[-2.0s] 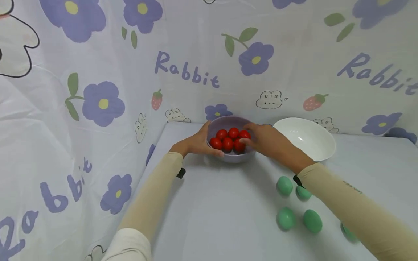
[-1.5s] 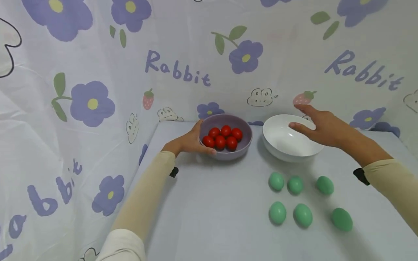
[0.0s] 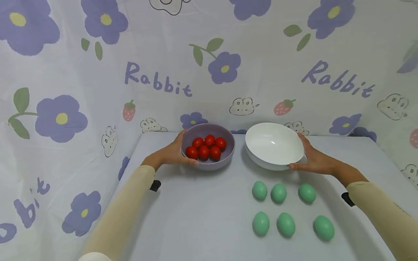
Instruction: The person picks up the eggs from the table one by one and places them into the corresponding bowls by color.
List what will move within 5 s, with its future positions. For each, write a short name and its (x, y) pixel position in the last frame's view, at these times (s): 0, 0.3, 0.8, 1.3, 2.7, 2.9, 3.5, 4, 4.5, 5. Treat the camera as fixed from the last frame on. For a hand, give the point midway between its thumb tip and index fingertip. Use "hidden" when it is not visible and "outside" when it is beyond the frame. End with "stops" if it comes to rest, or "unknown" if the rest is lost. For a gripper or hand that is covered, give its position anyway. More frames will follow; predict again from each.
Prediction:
mint green egg: (259, 191) (259, 191) (259, 191) (259, 191) (274, 135) (268, 133) (266, 146) (267, 146) (275, 147) (275, 147)
left hand: (200, 144) (197, 143) (246, 166) (263, 182) (276, 137) (271, 136) (267, 146) (267, 146) (272, 135) (270, 158)

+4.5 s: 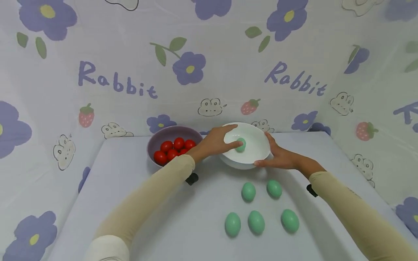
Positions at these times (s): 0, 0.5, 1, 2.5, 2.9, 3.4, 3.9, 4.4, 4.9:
mint green egg: (233, 224) (233, 224) (233, 224) (234, 216) (240, 178) (237, 137) (232, 135) (230, 143) (235, 145)
left hand: (240, 134) (238, 157) (239, 196) (239, 208) (243, 175) (241, 137) (238, 135) (234, 141) (239, 144)

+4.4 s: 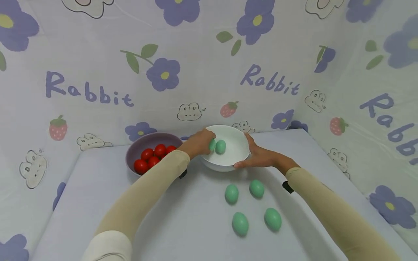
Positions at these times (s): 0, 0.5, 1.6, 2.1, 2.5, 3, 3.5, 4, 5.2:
mint green egg: (240, 223) (240, 223) (240, 223) (240, 223) (240, 223) (240, 223) (239, 221) (238, 204) (210, 145)
left hand: (216, 144) (221, 146) (219, 137) (223, 144) (237, 187) (239, 214) (242, 214) (240, 195) (215, 146)

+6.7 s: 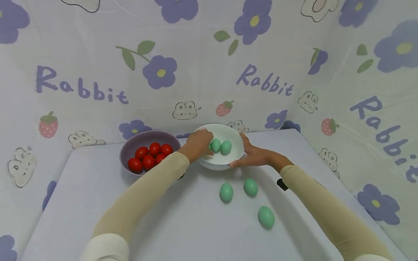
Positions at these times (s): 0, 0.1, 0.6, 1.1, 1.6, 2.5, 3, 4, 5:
mint green egg: (226, 192) (226, 192) (226, 192) (226, 192) (226, 192) (227, 191) (230, 191) (204, 141) hidden
left hand: (215, 147) (216, 143) (218, 131) (227, 162) (233, 186) (231, 185) (233, 185) (209, 143) (210, 145)

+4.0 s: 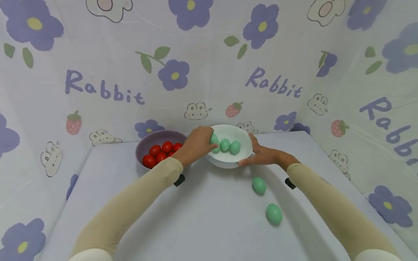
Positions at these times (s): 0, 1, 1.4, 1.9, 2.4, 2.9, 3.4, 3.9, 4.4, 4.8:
mint green egg: (214, 140) hidden hidden hidden hidden hidden (212, 151) stops
left hand: (219, 142) (219, 145) (220, 146) (220, 150) (222, 149) (235, 146) (266, 193) (273, 206) (274, 207) (272, 204)

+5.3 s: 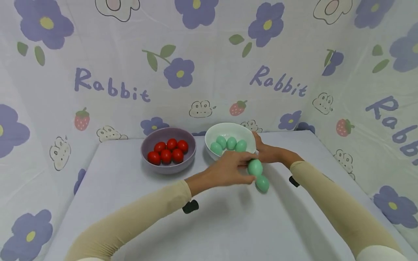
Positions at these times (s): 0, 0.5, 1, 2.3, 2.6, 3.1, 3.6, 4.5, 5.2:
mint green egg: (255, 168) (230, 146) (229, 149) stops
left hand: (256, 164) (235, 145) (231, 151) (232, 148) (236, 141) (250, 129) (262, 157) (265, 182) (266, 180)

